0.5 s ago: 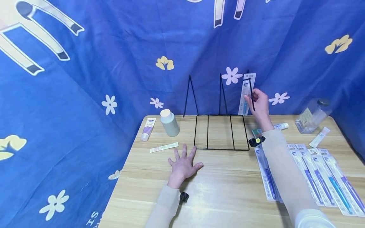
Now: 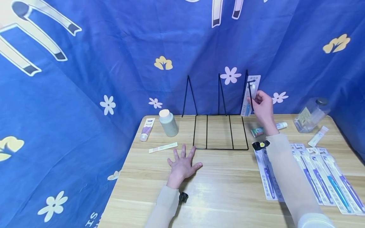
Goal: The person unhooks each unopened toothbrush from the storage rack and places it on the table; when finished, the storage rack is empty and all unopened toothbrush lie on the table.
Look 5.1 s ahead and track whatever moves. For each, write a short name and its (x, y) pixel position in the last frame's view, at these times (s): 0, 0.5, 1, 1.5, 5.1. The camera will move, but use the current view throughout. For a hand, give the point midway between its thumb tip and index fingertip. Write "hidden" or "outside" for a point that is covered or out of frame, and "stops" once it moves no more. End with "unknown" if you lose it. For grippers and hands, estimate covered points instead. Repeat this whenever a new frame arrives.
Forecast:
packaged blue toothbrush: (250, 96) (263, 101) (277, 115) (308, 133) hidden
right hand: (241, 97) (253, 103) (269, 115) (301, 129) unknown

